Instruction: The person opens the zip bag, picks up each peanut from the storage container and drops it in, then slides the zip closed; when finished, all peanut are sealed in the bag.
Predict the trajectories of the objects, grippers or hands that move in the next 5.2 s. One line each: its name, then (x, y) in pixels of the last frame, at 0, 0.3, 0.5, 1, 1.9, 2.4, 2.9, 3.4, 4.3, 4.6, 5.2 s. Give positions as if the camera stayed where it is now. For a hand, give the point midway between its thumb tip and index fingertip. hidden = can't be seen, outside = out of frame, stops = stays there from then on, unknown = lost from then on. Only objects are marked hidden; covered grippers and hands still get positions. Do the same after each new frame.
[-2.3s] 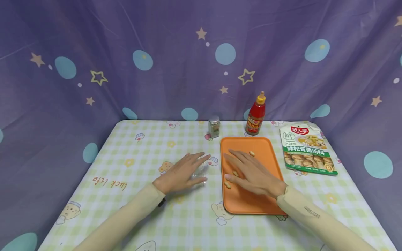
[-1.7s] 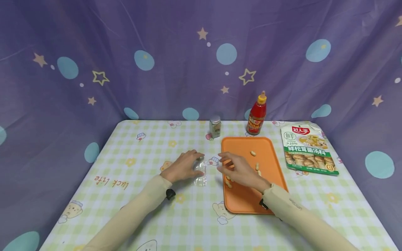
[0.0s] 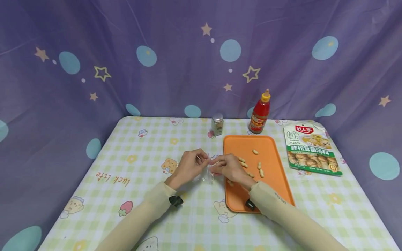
left hand: (205, 160) (206, 163) (207, 162) (206, 161) (199, 160) (210, 160) stops
right hand: (205, 167) (204, 167) (204, 167) (205, 164) (212, 162) (210, 162) (210, 162) (213, 160) (210, 157) (211, 157) (237, 150)

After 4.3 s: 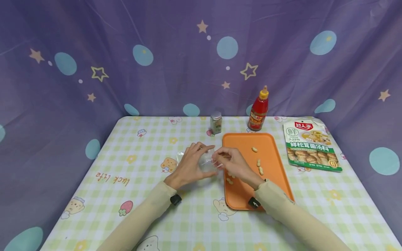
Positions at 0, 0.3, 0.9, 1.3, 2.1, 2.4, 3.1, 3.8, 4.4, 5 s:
peanut in shell: (254, 149) (254, 149) hidden hidden (253, 148) (250, 147) (227, 156) (215, 157) hidden hidden
right hand: (208, 156) (210, 155) (236, 148) (247, 146) (249, 149) (246, 149) (223, 158) (212, 159) (226, 157) (250, 158)

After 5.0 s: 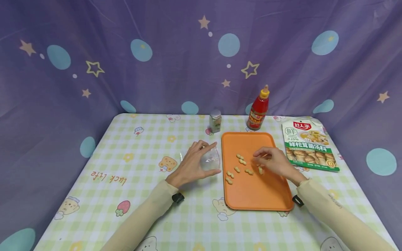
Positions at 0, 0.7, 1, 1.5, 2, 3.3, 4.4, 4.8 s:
peanut in shell: hidden (256, 162) (253, 159) (250, 155) (239, 153) (216, 157) hidden hidden
right hand: (249, 158) (251, 160) (248, 159) (246, 156) (234, 153) (211, 159) (241, 159) (251, 163)

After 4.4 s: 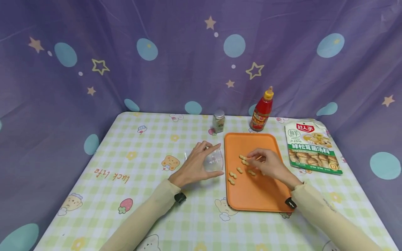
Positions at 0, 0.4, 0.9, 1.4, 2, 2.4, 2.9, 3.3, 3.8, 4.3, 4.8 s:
peanut in shell: (263, 172) (263, 172) (263, 169) (261, 169) (257, 165) (242, 160) (225, 157) (220, 158) (220, 158) hidden hidden
right hand: (244, 159) (254, 164) (257, 169) (255, 170) (252, 166) (237, 161) (219, 159) (213, 160) (214, 160) (221, 160) (234, 163)

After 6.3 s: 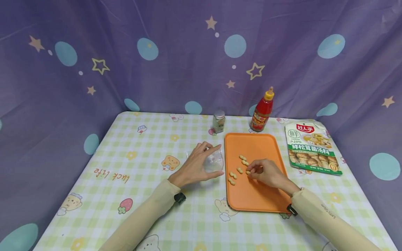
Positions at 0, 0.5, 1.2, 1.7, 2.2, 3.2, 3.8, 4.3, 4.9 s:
peanut in shell: (249, 172) (247, 169) (229, 160) (221, 161) (220, 161) hidden hidden hidden hidden
right hand: (244, 174) (242, 170) (224, 162) (215, 162) (215, 163) (230, 159) (241, 159) (241, 163) (238, 164)

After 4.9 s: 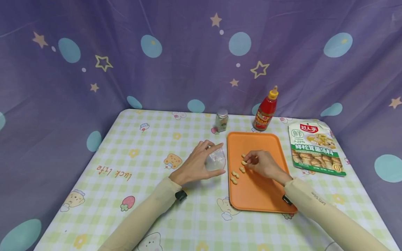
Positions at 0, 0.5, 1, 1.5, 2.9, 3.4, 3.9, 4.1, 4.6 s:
peanut in shell: (244, 163) (244, 161) (236, 157) (224, 158) hidden hidden hidden hidden hidden
right hand: (241, 163) (240, 162) (232, 158) (219, 160) (223, 158) (239, 158) (241, 157) (240, 156) (238, 158)

